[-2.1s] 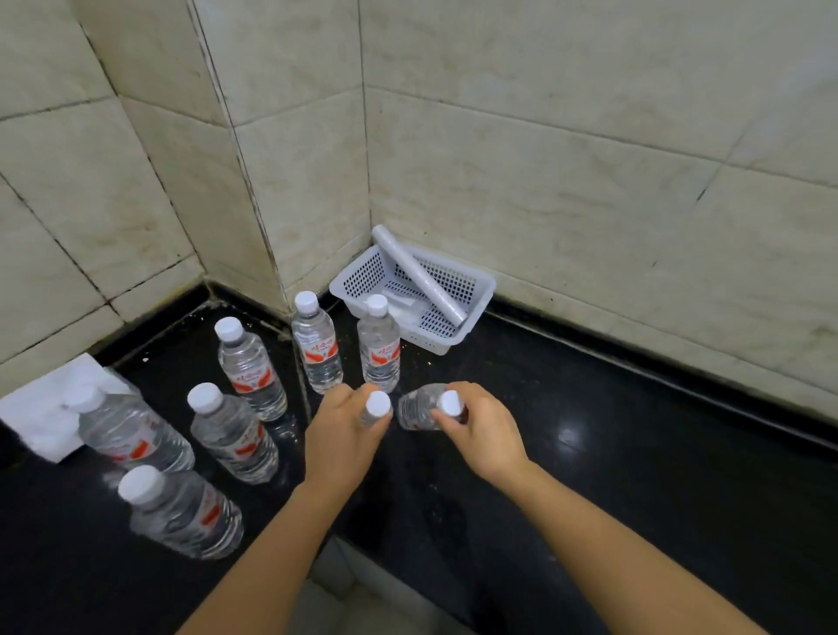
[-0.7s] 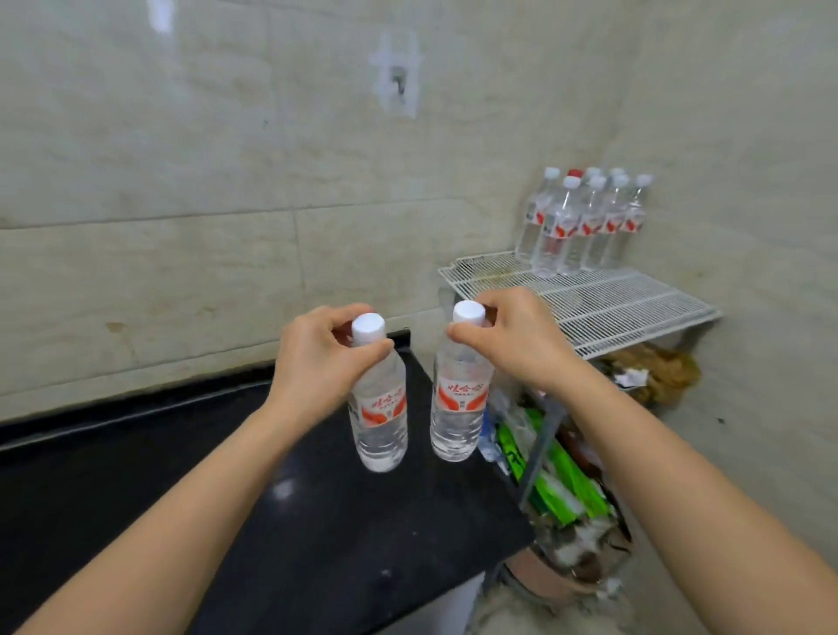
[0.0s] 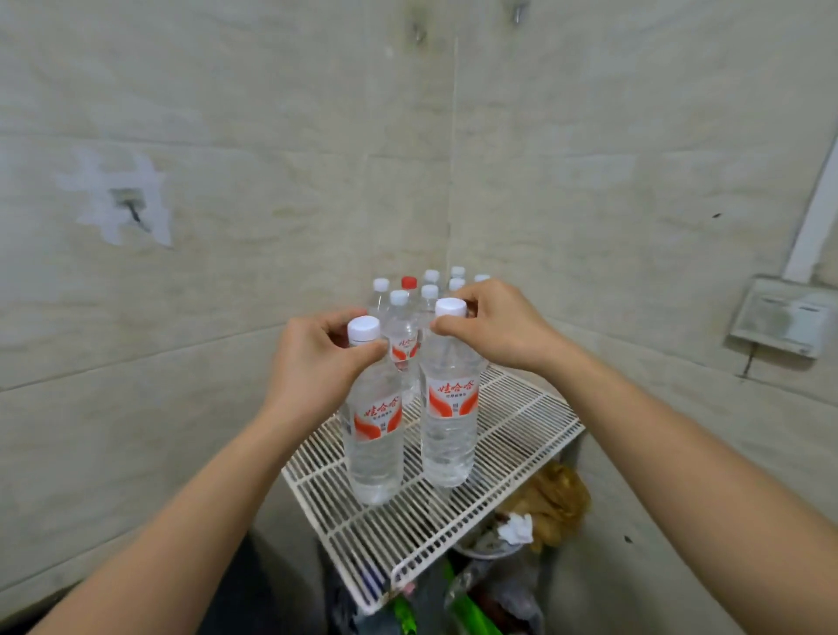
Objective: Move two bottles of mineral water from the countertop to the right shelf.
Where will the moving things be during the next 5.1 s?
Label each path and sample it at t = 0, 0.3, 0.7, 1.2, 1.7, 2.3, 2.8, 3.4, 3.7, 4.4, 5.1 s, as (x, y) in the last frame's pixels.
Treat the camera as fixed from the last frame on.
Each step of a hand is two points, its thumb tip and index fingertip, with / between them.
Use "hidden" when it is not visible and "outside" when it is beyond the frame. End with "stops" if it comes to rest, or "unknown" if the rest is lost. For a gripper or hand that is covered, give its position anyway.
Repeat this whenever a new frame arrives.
clear water bottle with white cap: (373, 416) (449, 374) (483, 345) (485, 343) (488, 341) (483, 348) stops
clear water bottle with white cap: (450, 397) (499, 354) (517, 334) (510, 332) stops
left hand: (385, 346)/(390, 339) (456, 315)/(455, 312) (488, 299)/(486, 303) (494, 297)/(487, 302) (501, 295)/(489, 278) (427, 339)/(420, 337) outside unknown
right hand: (435, 323)/(470, 333) (488, 302)/(519, 303) (508, 294)/(529, 291) (503, 295)/(521, 292) (503, 296)/(514, 299) (448, 309)/(446, 302) outside/(94, 613) unknown

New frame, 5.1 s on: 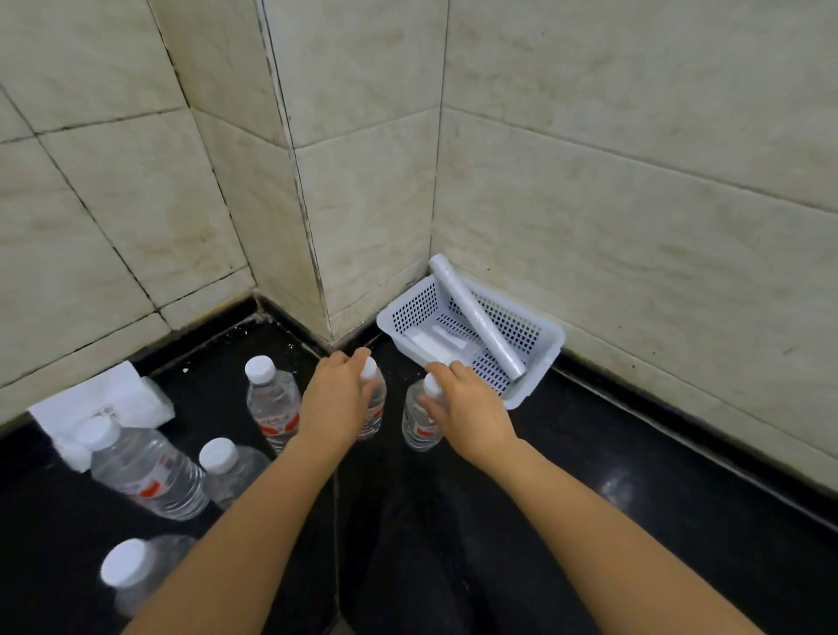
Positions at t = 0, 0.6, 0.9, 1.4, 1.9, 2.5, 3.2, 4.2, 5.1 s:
clear water bottle with white cap: (369, 399) (526, 595) outside hidden hidden hidden hidden hidden hidden
clear water bottle with white cap: (423, 414) (623, 611) outside hidden hidden hidden hidden hidden hidden
left hand: (372, 374)/(362, 346) (567, 576)/(552, 569) outside unknown
right hand: (422, 392)/(425, 365) (666, 616)/(662, 600) outside unknown

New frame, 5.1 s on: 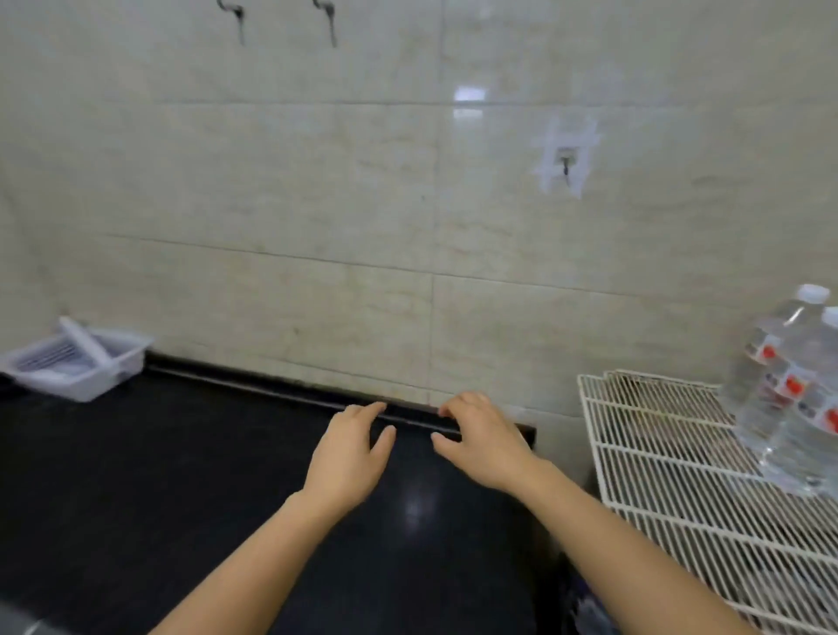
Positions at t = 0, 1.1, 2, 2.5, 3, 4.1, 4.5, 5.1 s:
clear water bottle with white cap: hidden outside outside outside outside (211, 516) (440, 495) outside
clear water bottle with white cap: hidden outside outside outside outside (307, 558) (589, 571) outside
left hand: (393, 420)/(383, 393) outside outside outside outside (169, 457)/(195, 434) (452, 429)/(453, 388) outside
right hand: (430, 427)/(436, 404) outside outside outside outside (226, 475)/(256, 493) (546, 444)/(575, 467) outside

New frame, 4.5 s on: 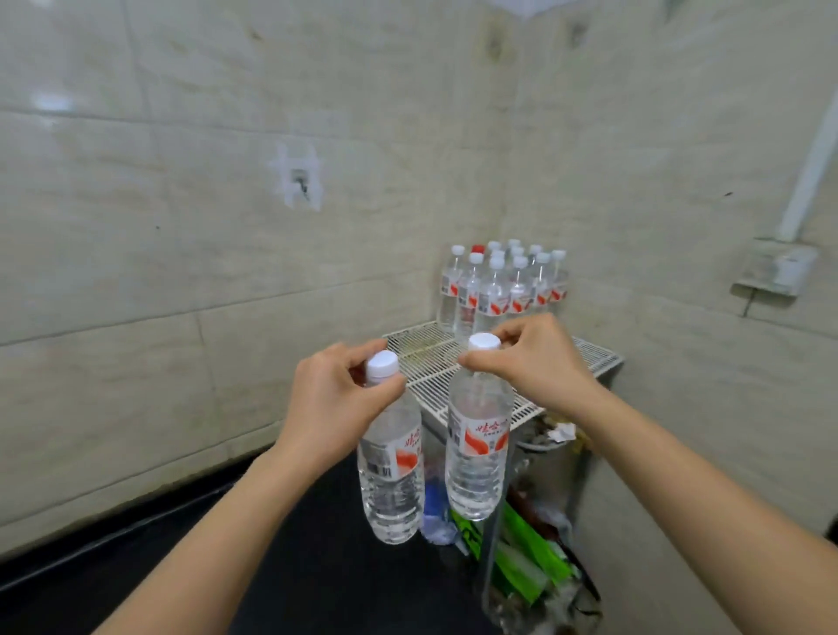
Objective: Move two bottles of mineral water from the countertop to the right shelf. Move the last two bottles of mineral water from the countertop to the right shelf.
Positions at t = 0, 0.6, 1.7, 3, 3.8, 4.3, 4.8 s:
clear water bottle with white cap: (390, 452) (531, 323) (562, 306) stops
clear water bottle with white cap: (478, 431) (583, 317) (579, 299) stops
left hand: (403, 383)/(393, 353) (553, 266)/(542, 270) (579, 263)/(572, 255) (571, 274)/(561, 251) (371, 430)/(350, 412) outside unknown
right hand: (456, 357)/(472, 361) (575, 262)/(594, 269) (575, 264)/(585, 270) (582, 257)/(579, 250) (406, 397)/(392, 382) outside unknown

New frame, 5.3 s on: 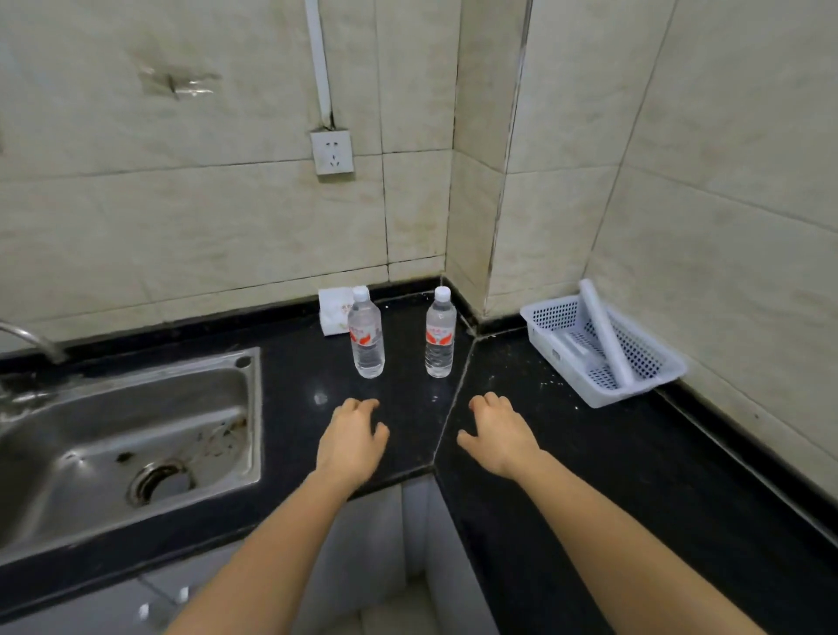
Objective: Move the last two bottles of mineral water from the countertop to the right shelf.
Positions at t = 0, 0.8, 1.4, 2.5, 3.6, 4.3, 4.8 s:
clear water bottle with white cap: (367, 334) (366, 329) (396, 361) hidden hidden hidden hidden
clear water bottle with white cap: (440, 334) (432, 332) (460, 380) hidden hidden hidden hidden
left hand: (379, 420)/(372, 397) (365, 296)/(360, 283) (399, 333)/(391, 337) unknown
right hand: (459, 428)/(471, 403) (429, 301)/(443, 286) (462, 359)/(470, 359) unknown

